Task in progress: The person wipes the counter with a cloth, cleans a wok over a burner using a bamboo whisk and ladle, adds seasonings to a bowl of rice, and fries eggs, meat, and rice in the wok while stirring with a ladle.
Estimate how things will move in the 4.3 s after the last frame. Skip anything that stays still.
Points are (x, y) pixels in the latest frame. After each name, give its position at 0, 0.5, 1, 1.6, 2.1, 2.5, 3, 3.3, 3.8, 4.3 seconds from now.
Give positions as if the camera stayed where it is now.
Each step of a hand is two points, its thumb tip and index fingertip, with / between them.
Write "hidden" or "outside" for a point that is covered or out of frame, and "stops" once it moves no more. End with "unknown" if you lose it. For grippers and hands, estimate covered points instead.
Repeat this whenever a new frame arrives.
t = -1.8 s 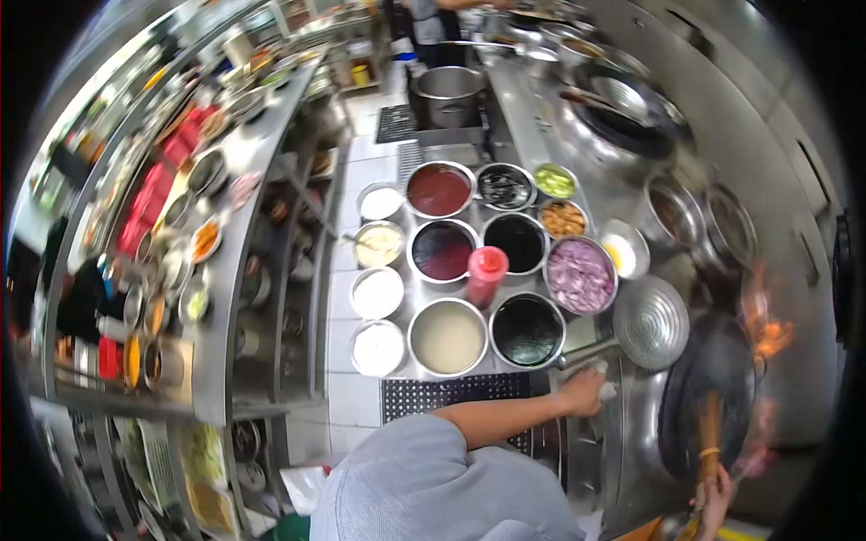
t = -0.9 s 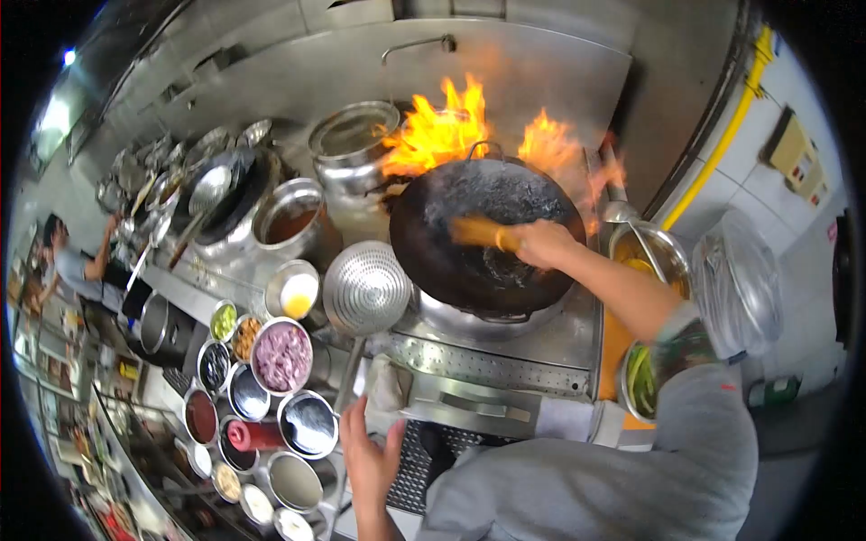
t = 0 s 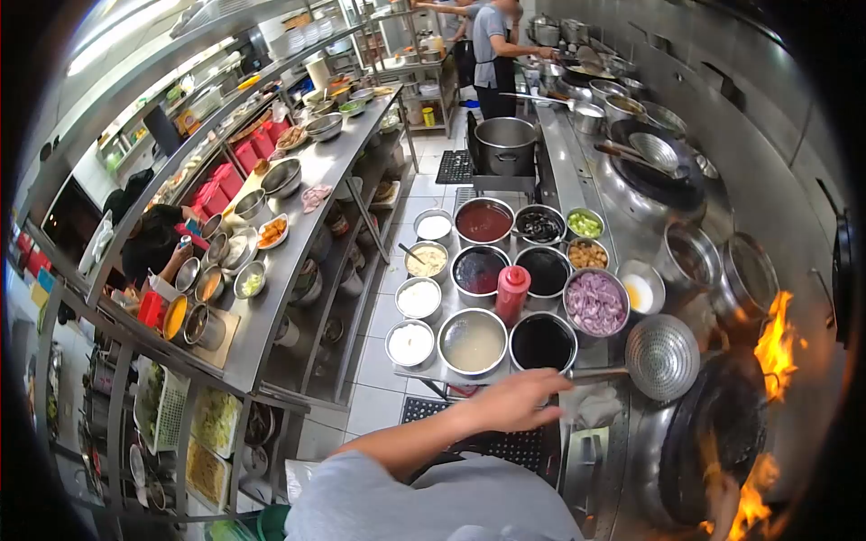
bamboo whisk: (712, 463) (724, 484) (746, 458) (736, 438) (723, 432) (737, 445) (733, 420) (712, 505) (744, 460) (743, 430)
left hand: (562, 416)/(572, 389) (538, 383)/(540, 363) (560, 384)/(563, 364) (588, 391)/(600, 367) (563, 393)/(573, 371) (572, 383)/(580, 362) (558, 378)/(565, 358) (511, 360)/(513, 342) (508, 343)/(510, 334) (646, 447)/(661, 442)
right hand: (717, 485)/(720, 478) (717, 516)/(727, 502) (727, 490)/(742, 475) (725, 469)/(740, 452) (715, 471)/(729, 456) (722, 471)/(737, 459) (722, 453)/(738, 436) (711, 528)/(717, 519) (729, 487)/(735, 480) (719, 457)/(730, 447)

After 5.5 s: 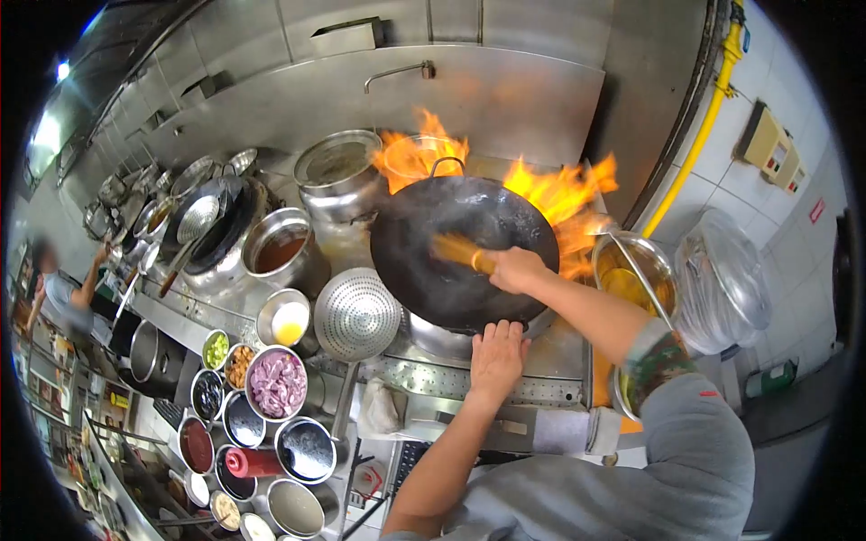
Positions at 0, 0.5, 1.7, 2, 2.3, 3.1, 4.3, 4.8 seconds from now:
bamboo whisk: (467, 254) (461, 283) (573, 361) (572, 361) (584, 381) stops
black wok: (464, 253) (469, 253) (423, 159) (445, 217) (478, 265) (463, 270) stops
left hand: (528, 341)/(519, 332) (524, 340)/(506, 341) (382, 150)/(376, 171) (458, 267)/(434, 274) (511, 356)/(489, 355) outside outside unknown
right hand: (500, 277)/(490, 264) (510, 298)/(493, 275) (586, 409)/(604, 389) (544, 424)/(553, 398) (492, 459)/(481, 437) (441, 539)/(423, 529) outside outside

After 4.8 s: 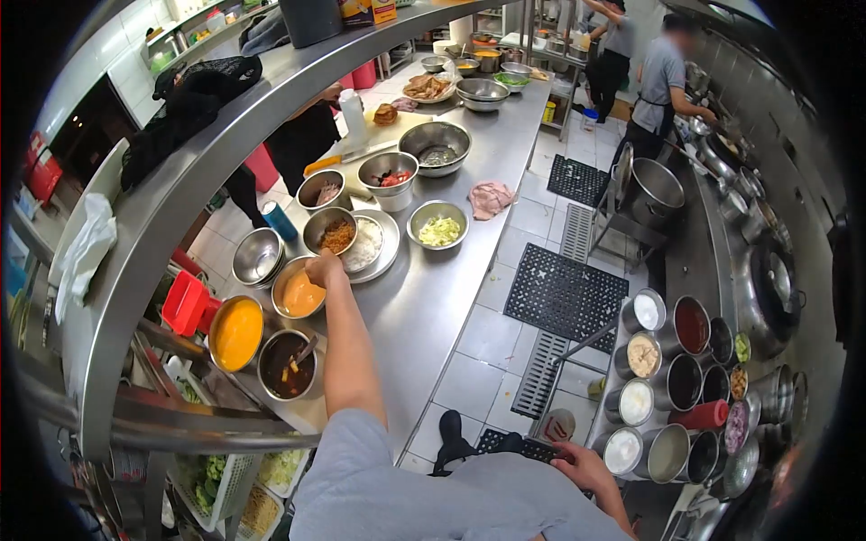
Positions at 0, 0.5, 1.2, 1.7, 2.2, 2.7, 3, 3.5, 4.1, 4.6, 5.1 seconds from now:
steel bowl of orange-brown meat: (330, 233) (439, 214) stops
steel bowl of white rice: (363, 245) (363, 245) (347, 232) (366, 257) (510, 355) (549, 373) (557, 379) (572, 371) (600, 384) (588, 390) (613, 406)
metal seasoning spoon: (641, 354) (641, 354) (644, 353) (655, 357) (657, 360) (658, 356) (654, 360) (662, 368) (654, 406) (654, 413) (679, 400)
left hand: (324, 249)/(323, 256) (389, 246)/(392, 250) (334, 243)/(333, 243) (346, 290)/(348, 290) (472, 380)/(467, 376) (510, 394)/(505, 392) (516, 398)/(512, 397) (533, 386)/(528, 386) (559, 390)/(556, 390) (548, 398)/(543, 398) (572, 416)/(569, 417)
right hand: (554, 465)/(559, 448) (570, 451)/(576, 434) (649, 361)/(653, 352) (677, 357)/(675, 356) (686, 367)/(683, 366) (682, 368)/(681, 364) (680, 372)/(675, 370) (689, 381)/(685, 378) (673, 421)/(673, 416) (680, 427)/(676, 424) (700, 418)/(699, 413)

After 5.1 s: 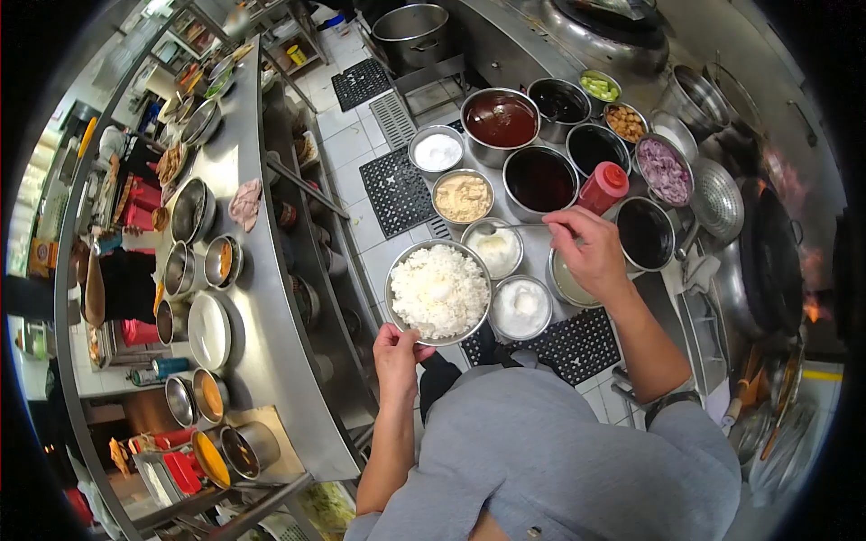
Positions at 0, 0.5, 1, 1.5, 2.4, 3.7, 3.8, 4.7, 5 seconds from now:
steel bowl of orange-brown meat: (222, 261) (222, 261) (222, 261) (222, 261) (222, 261) (201, 294) (198, 311) (243, 361) (243, 361)
steel bowl of white rice: (438, 292) (455, 375) (588, 381) (721, 200) (743, 238) hidden hidden hidden hidden
metal seasoning spoon: (511, 226) (521, 258) (521, 258) hidden hidden hidden hidden hidden hidden
left hand: (412, 331)/(407, 335) (428, 421)/(423, 422) (532, 441)/(532, 437) (751, 445)/(748, 421) unknown
right hand: (556, 228)/(553, 222) (541, 333)/(541, 310) (629, 374)/(627, 382) (733, 226)/(729, 230) (742, 208)/(733, 197) (213, 280)/(214, 278) (209, 296)/(211, 295) (293, 401)/(272, 395) (285, 399)/(273, 392)

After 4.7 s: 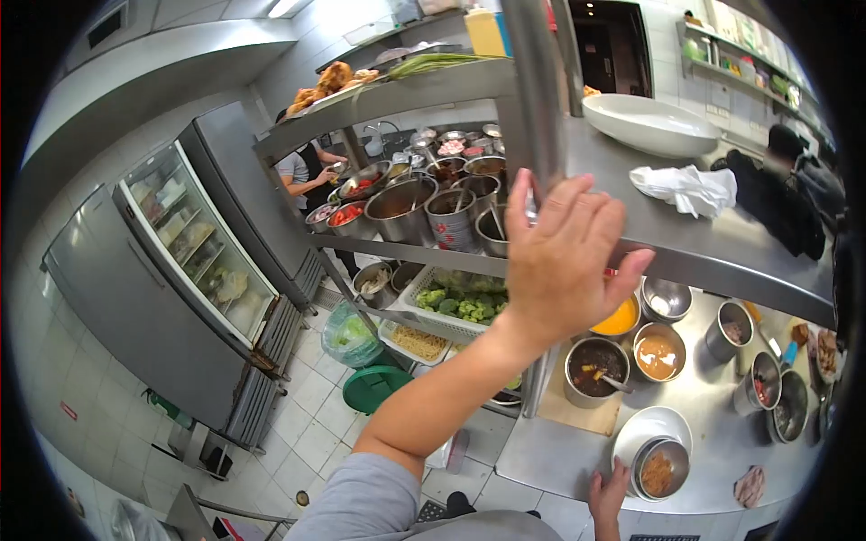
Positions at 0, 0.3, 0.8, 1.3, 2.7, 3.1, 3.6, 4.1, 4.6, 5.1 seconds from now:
white paper towel: (686, 188) (686, 188) (686, 188) (446, 353) (315, 452) (273, 436) (294, 460) (324, 492) (370, 531) (784, 198)
left hand: (644, 254)/(616, 216) (621, 293)/(615, 226) (412, 472)/(423, 456) (344, 430)/(357, 404) (284, 443)/(297, 444) (252, 423)/(256, 407) (269, 412)/(274, 401) (309, 428)/(313, 419) (334, 450)/(336, 443) (390, 488)/(392, 479)
right hand: (599, 478)/(618, 458) (606, 474)/(619, 460) (686, 287)/(719, 228) (378, 385)/(384, 392) (324, 448)/(325, 439) (265, 430)/(271, 421) (146, 434)/(145, 422) (168, 478)/(170, 466) (327, 527)/(337, 516) (803, 266)/(796, 214)

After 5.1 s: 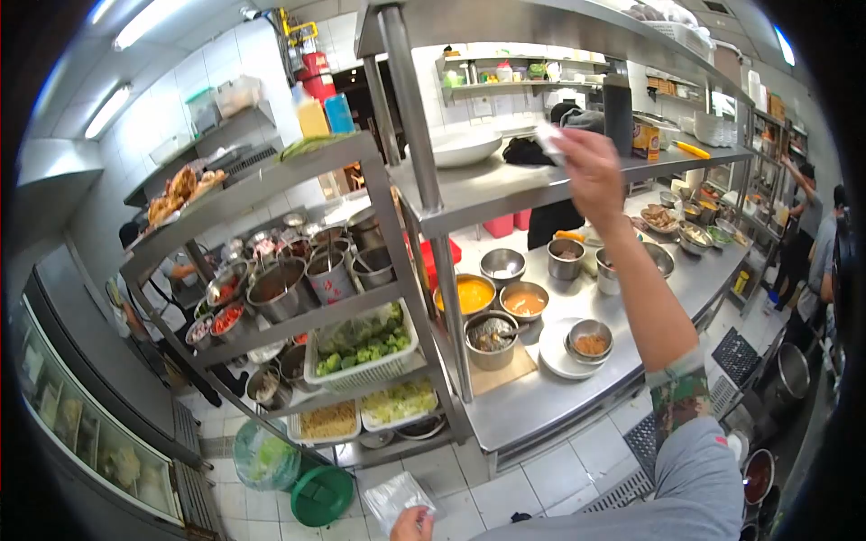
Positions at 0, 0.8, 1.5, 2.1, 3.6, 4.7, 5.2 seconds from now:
white paper towel: (551, 141) (501, 125) (503, 152) stops
left hand: (432, 517)/(425, 511) outside outside outside outside outside outside
right hand: (571, 156)/(557, 140) (520, 135)/(505, 127) outside/(508, 536) outside unknown

